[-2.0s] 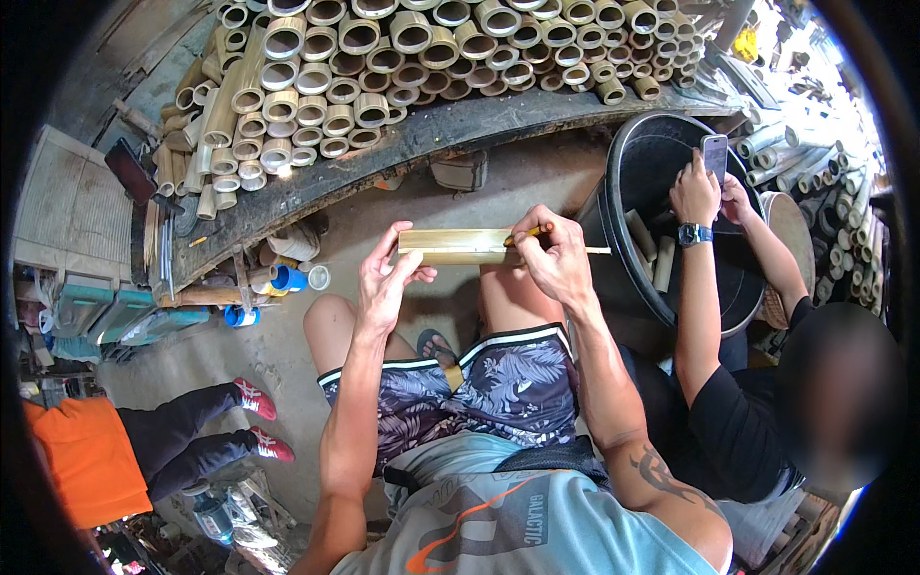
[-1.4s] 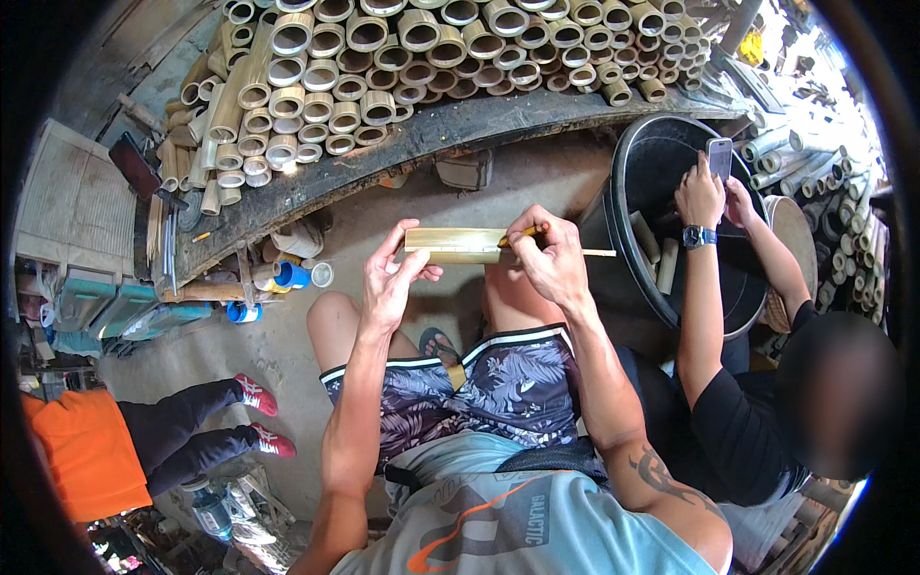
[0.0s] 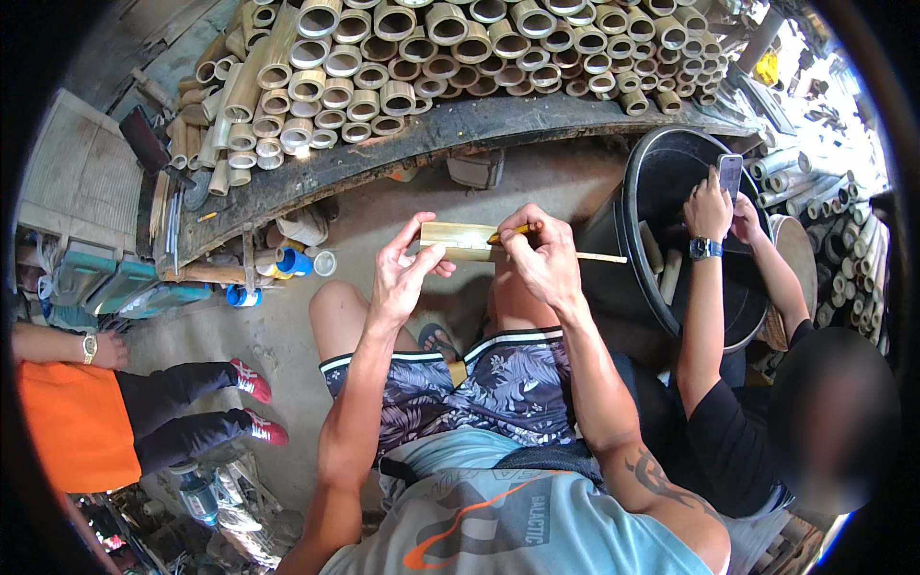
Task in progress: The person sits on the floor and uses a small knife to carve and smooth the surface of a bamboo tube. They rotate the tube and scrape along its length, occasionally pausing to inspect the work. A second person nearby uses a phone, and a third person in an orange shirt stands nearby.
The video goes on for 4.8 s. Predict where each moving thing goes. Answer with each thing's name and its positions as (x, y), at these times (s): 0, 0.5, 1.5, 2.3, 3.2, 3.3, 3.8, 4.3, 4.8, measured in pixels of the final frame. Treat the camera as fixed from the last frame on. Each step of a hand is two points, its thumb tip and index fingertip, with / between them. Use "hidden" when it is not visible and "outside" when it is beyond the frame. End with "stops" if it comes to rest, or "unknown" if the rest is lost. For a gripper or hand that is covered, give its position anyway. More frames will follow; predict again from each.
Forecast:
short bamboo tube: (482, 243) (483, 242) (486, 242) (490, 248) (493, 247) (494, 247) (491, 251) (421, 225) (427, 234)
thin bamboo strip: (510, 250) (508, 250) (492, 248) (494, 248) (496, 255) (497, 254) (499, 258) (460, 222) (472, 226)
yellow pencil-like tool: (509, 233) (511, 231) hidden (589, 252) (587, 259) (587, 260) (590, 247) (481, 211) (695, 171)
left hand: (438, 247)/(433, 215) (440, 248)/(434, 217) (436, 247)/(430, 218) (440, 253)/(431, 212) (449, 248)/(438, 212) (449, 248)/(437, 212) (446, 251)/(436, 220) (385, 243)/(375, 215) (384, 255)/(372, 231)
right hand: (508, 234)/(505, 233) (506, 236)/(503, 232) (566, 241)/(572, 224) (570, 260)/(570, 249) (573, 268)/(573, 257) (573, 267)/(572, 257) (579, 248)/(579, 235) (474, 233)/(469, 200) (656, 121)/(662, 63)

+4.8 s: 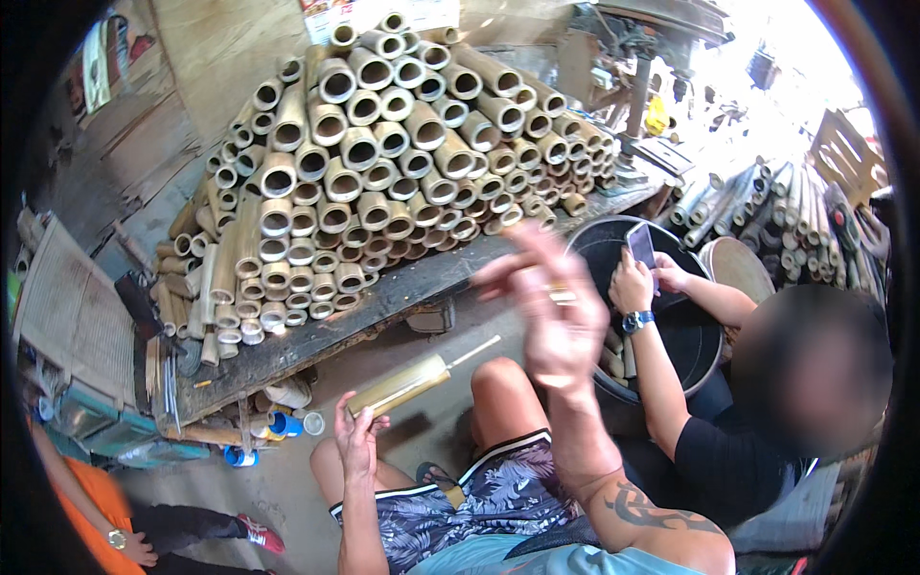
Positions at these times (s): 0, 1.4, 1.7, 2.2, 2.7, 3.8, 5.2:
thin bamboo strip: (434, 372) (491, 369) stops
yellow pencil-like tool: (561, 296) (432, 347) stops
left hand: (366, 410)/(352, 392) (381, 397)/(373, 377) (381, 387)/(376, 365) (382, 383)/(374, 359) stops
right hand: (521, 275)/(519, 223) (424, 371)/(426, 363) (426, 372)/(432, 366) (427, 371)/(431, 363) stops

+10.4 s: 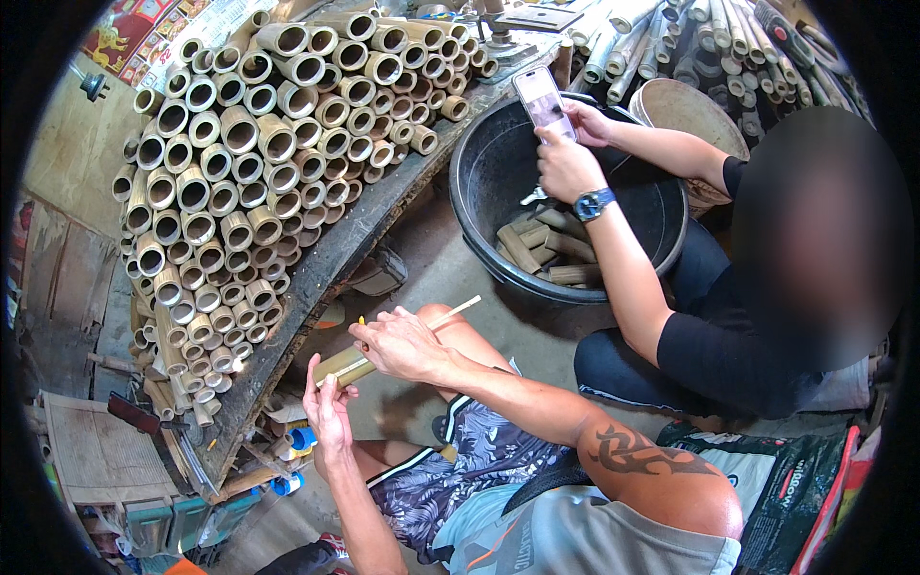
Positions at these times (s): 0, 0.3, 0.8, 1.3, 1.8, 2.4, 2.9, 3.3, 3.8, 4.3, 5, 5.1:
short bamboo tube: (352, 364) (353, 364) (352, 363) (353, 363) (352, 362) (352, 362) (350, 361) (350, 359) (353, 361) (365, 361) (379, 358) (379, 358)
thin bamboo strip: (434, 323) (435, 324) (434, 323) (433, 323) (433, 324) (433, 324) (431, 324) (432, 323) (433, 326) (454, 312) (443, 321) (445, 321)
yellow pencil-like tool: (362, 321) (361, 321) (361, 320) (361, 322) (361, 321) (362, 323) (361, 322) (360, 321) (363, 320) (366, 330) (371, 345) (374, 346)
left hand: (327, 376)/(318, 353) (327, 375)/(318, 353) (328, 375)/(317, 352) (328, 375)/(318, 352) (327, 375)/(317, 352) (327, 374)/(316, 352) (327, 372)/(318, 350) (326, 368)/(318, 346) (331, 375)/(320, 352) (340, 374)/(329, 353) (353, 374)/(339, 354) (354, 374)/(339, 354)
right hand: (364, 348)/(363, 338) (363, 347)/(360, 336) (363, 347)/(362, 337) (364, 347)/(364, 337) (363, 346)/(363, 336) (365, 346)/(365, 337) (361, 348)/(363, 340) (362, 344)/(363, 335) (367, 348)/(359, 330) (368, 328)/(363, 311) (372, 350)/(369, 344) (372, 348)/(371, 344)

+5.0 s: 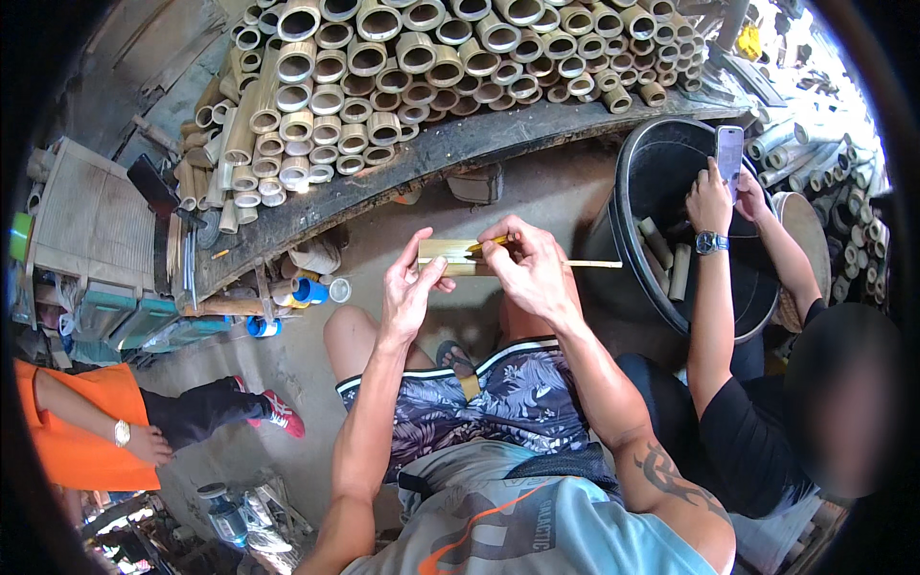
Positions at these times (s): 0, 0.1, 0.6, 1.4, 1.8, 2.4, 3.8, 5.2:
thin bamboo strip: (566, 263) (567, 264) (565, 265) (512, 261) (510, 260) (485, 231) (492, 259) (509, 263)
yellow pencil-like tool: (489, 243) (490, 246) (488, 247) (523, 243) (523, 242) (576, 250) (579, 257) (501, 224)
right hand: (489, 248)/(486, 241) (488, 246)/(487, 241) (489, 246)/(486, 244) (518, 244)/(514, 243) (519, 247)/(514, 244) (554, 253)/(555, 243) (561, 257)/(564, 247) (497, 233)/(488, 226)

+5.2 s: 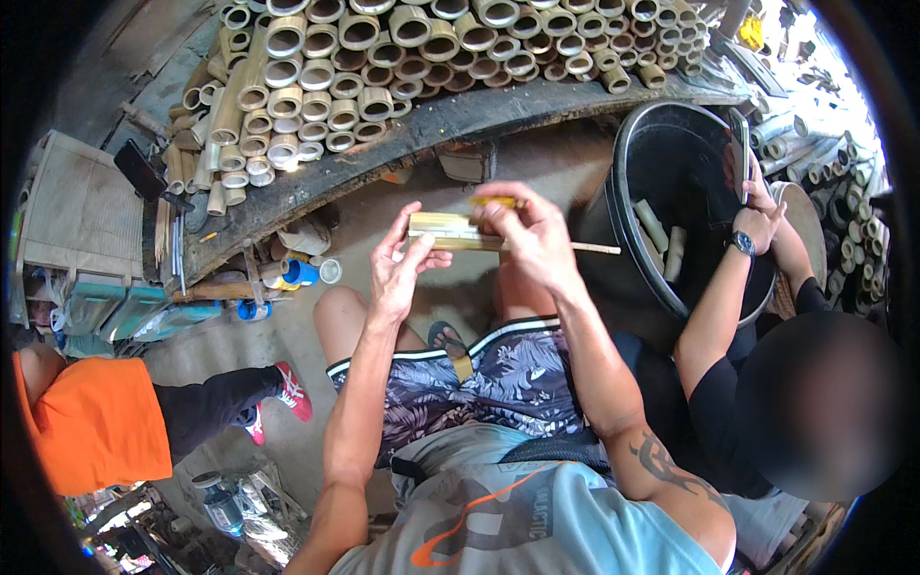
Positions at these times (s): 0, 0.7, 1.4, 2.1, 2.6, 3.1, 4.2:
short bamboo tube: (469, 233) (473, 232) (475, 232) (530, 193) (663, 188) (652, 225) hidden
thin bamboo strip: (503, 241) (512, 239) (485, 235) (588, 148) (645, 102) (634, 154) (698, 40)
yellow pencil-like tool: (496, 201) (534, 223) hidden hidden hidden hidden (672, 138)
short bamboo tube: hidden hidden hidden outside outside outside (482, 240)
left hand: (425, 239)/(417, 206) (423, 235)/(415, 202) (424, 235)/(415, 204) (474, 217)/(461, 177) outside outside (431, 258)/(419, 220)
right hand: (491, 211)/(482, 203) (534, 228)/(527, 225) (554, 239)/(561, 234) (600, 194)/(602, 189) (688, 176)/(690, 170) (641, 204)/(650, 208) (676, 185)/(665, 176)

